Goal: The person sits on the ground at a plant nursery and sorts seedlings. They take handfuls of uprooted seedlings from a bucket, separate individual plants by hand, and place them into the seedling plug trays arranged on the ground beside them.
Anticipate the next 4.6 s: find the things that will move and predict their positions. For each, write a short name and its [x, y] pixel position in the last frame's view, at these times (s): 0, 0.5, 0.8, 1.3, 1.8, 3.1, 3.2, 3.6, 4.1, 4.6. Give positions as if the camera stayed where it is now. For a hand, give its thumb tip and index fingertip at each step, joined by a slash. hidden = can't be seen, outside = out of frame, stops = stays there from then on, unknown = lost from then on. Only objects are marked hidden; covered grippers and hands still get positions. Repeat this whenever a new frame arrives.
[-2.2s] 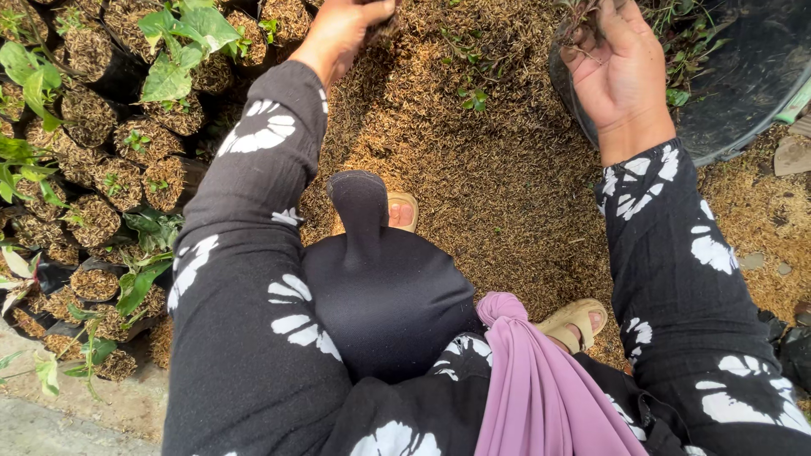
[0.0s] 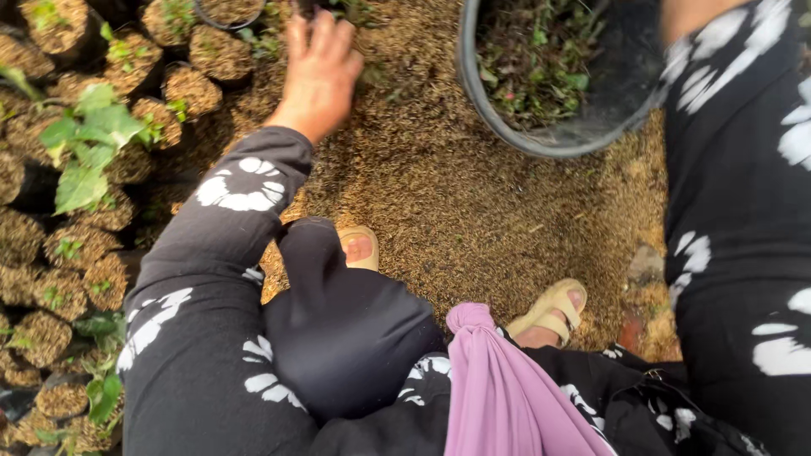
bunch of green and reddish seedlings: hidden hidden [541, 54] [604, 34] [567, 50] [616, 49] [613, 49] [573, 61] [558, 51] [546, 42]
left hand: [342, 75]/[348, 59] [330, 62]/[325, 25] [365, 50]/[367, 12] [578, 49]/outside [548, 36]/[553, 15] outside outside [571, 72]/[567, 59] [546, 58]/[550, 54] [537, 51]/[542, 48]
right hand: outside [495, 97]/[515, 80] [557, 40]/[559, 33] [641, 8]/outside [597, 34]/[592, 17] [611, 82]/[609, 75] [607, 83]/[606, 78] [569, 99]/[567, 78] [592, 81]/[593, 55] [561, 109]/[572, 100]

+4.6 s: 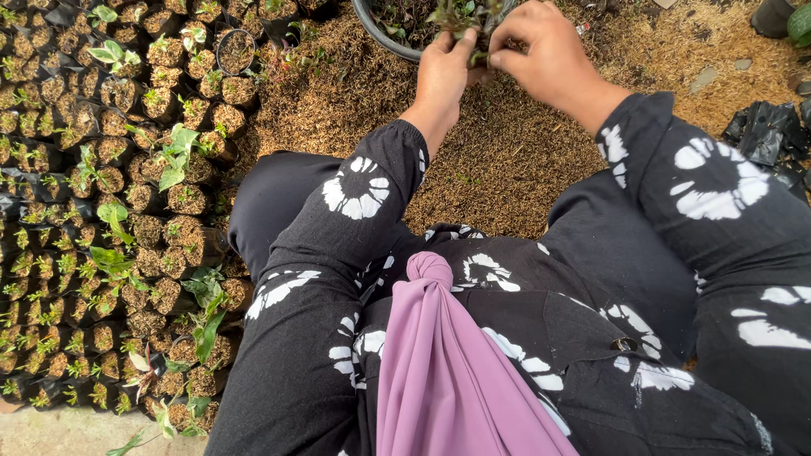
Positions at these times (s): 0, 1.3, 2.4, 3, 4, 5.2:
bunch of green and reddish seedlings: [466, 20] [456, 19] [436, 15] [488, 19] [438, 23] [504, 37]
left hand: [469, 31]/[477, 29] [441, 23]/[455, 23] [466, 47]/[451, 32] [477, 48]/[481, 31] [442, 27]/[445, 16] [504, 56]/[490, 31]
right hand: [495, 60]/[499, 49] [520, 8]/[509, 6] [532, 3]/[528, 4] [500, 42]/[501, 21] outside/[542, 4] [502, 60]/[496, 28]

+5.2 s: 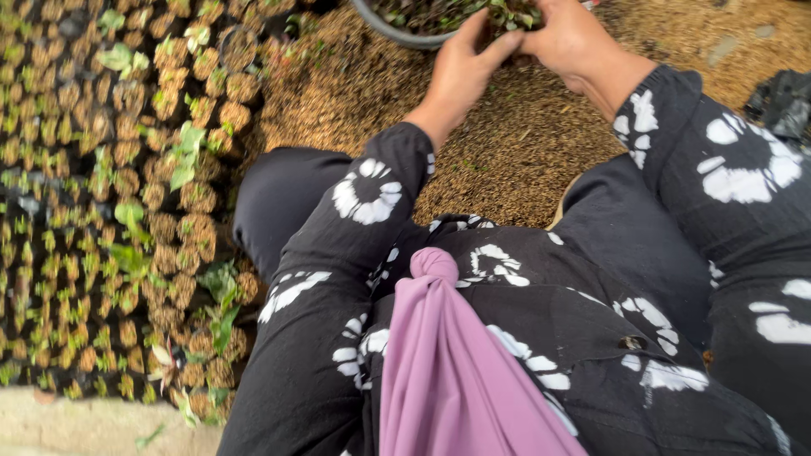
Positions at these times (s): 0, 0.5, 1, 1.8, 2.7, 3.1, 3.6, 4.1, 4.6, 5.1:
bunch of green and reddish seedlings: [509, 15] [479, 1] hidden hidden hidden hidden hidden hidden hidden hidden
small green leafy seedling: hidden hidden hidden hidden hidden hidden hidden [432, 28] [382, 13] [374, 11]
left hand: [509, 36]/[495, 10] [481, 14]/outside [290, 44]/[270, 31] [320, 117]/[316, 99] [328, 79]/[316, 57] [425, 42]/[424, 32] [339, 76]/[306, 61] [393, 57]/[391, 23] [406, 32]/[406, 32] [392, 40]/[399, 46]
right hand: [507, 40]/[501, 6] [501, 73]/[503, 21] [582, 169]/[575, 158] [406, 120]/[391, 108] [486, 50]/[498, 32] [434, 53]/[440, 32] [456, 45]/[449, 29] [466, 40]/[467, 44] [485, 32]/[485, 31] [442, 51]/[437, 42]

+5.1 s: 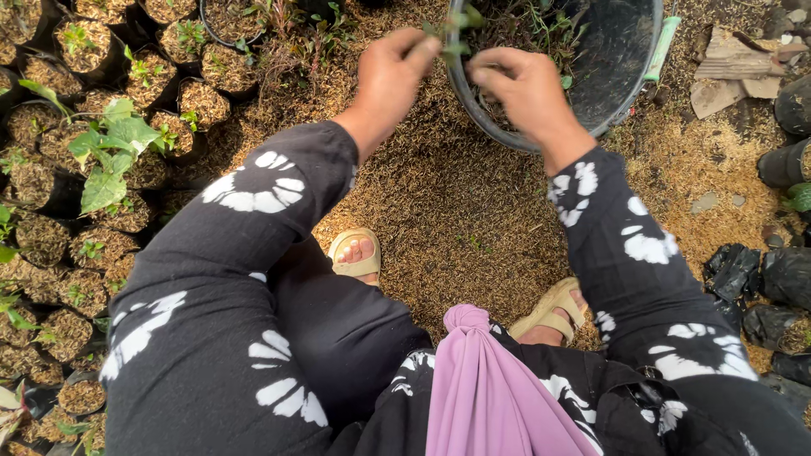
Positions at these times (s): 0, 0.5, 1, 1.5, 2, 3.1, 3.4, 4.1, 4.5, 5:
small green leafy seedling: [454, 30] [328, 34] [313, 67] [313, 67] [313, 67] hidden hidden hidden hidden hidden
large clump of dark leafy seedlings: hidden hidden [545, 45] [527, 69] [591, 26] outside outside outside [556, 33] [529, 38]
left hand: [432, 45]/[434, 52] [344, 50]/[304, 11] [390, 61]/[376, 17] [433, 129]/[465, 67] [435, 106]/[449, 39] outside outside outside outside/[567, 6] outside/[534, 0]
right hand: [479, 81]/[475, 66] [478, 88]/[491, 37] [610, 25]/[621, 9] [536, 89]/[559, 70] [610, 49]/[626, 27] outside outside [587, 36]/[589, 8] [622, 6]/[592, 5] [676, 12]/[662, 8]

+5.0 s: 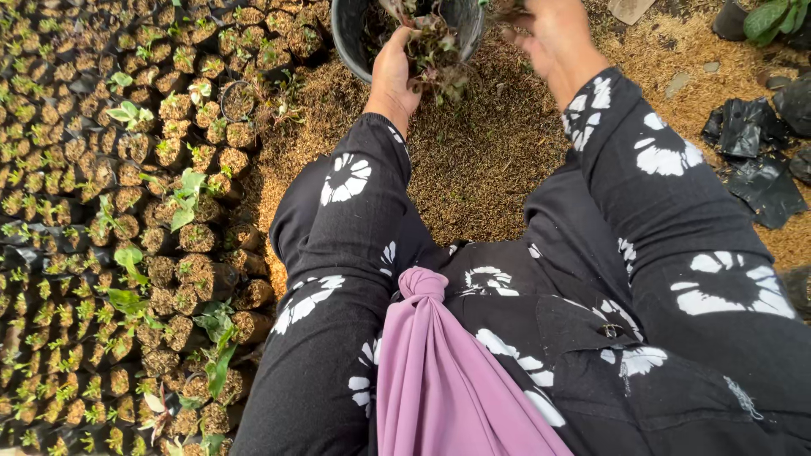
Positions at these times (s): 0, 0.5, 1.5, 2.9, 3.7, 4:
large clump of dark leafy seedlings: [433, 53] [457, 68] [454, 87] [441, 59] stops
left hand: [410, 24]/[422, 30] [444, 45]/[458, 31] [467, 62]/[446, 41] [450, 57]/[453, 55] [457, 61]/[460, 56] [459, 60]/[465, 59]
right hand: outside [487, 17]/[489, 9] [489, 21]/[489, 20] [464, 52]/[464, 56] [454, 53]/[457, 58] [452, 53]/[456, 57]

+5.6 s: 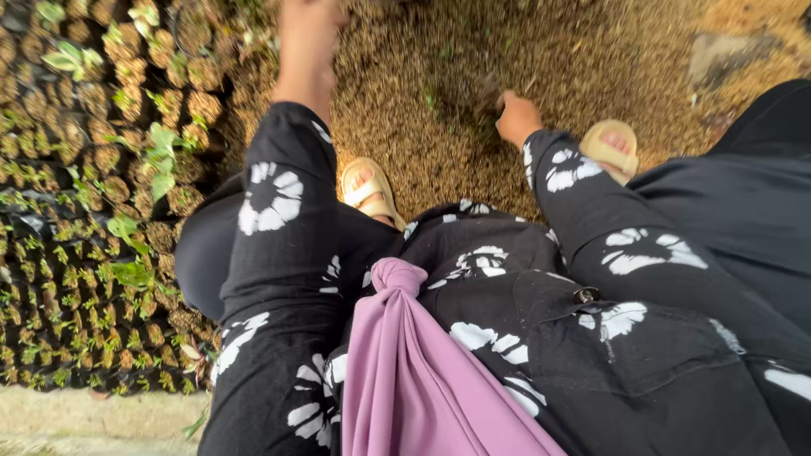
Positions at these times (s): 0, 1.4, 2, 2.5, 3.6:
left hand: outside [430, 9]/[426, 0] [451, 8]/outside [452, 22]/[446, 25] [448, 17]/outside
right hand: [497, 120]/[499, 98] outside outside outside outside

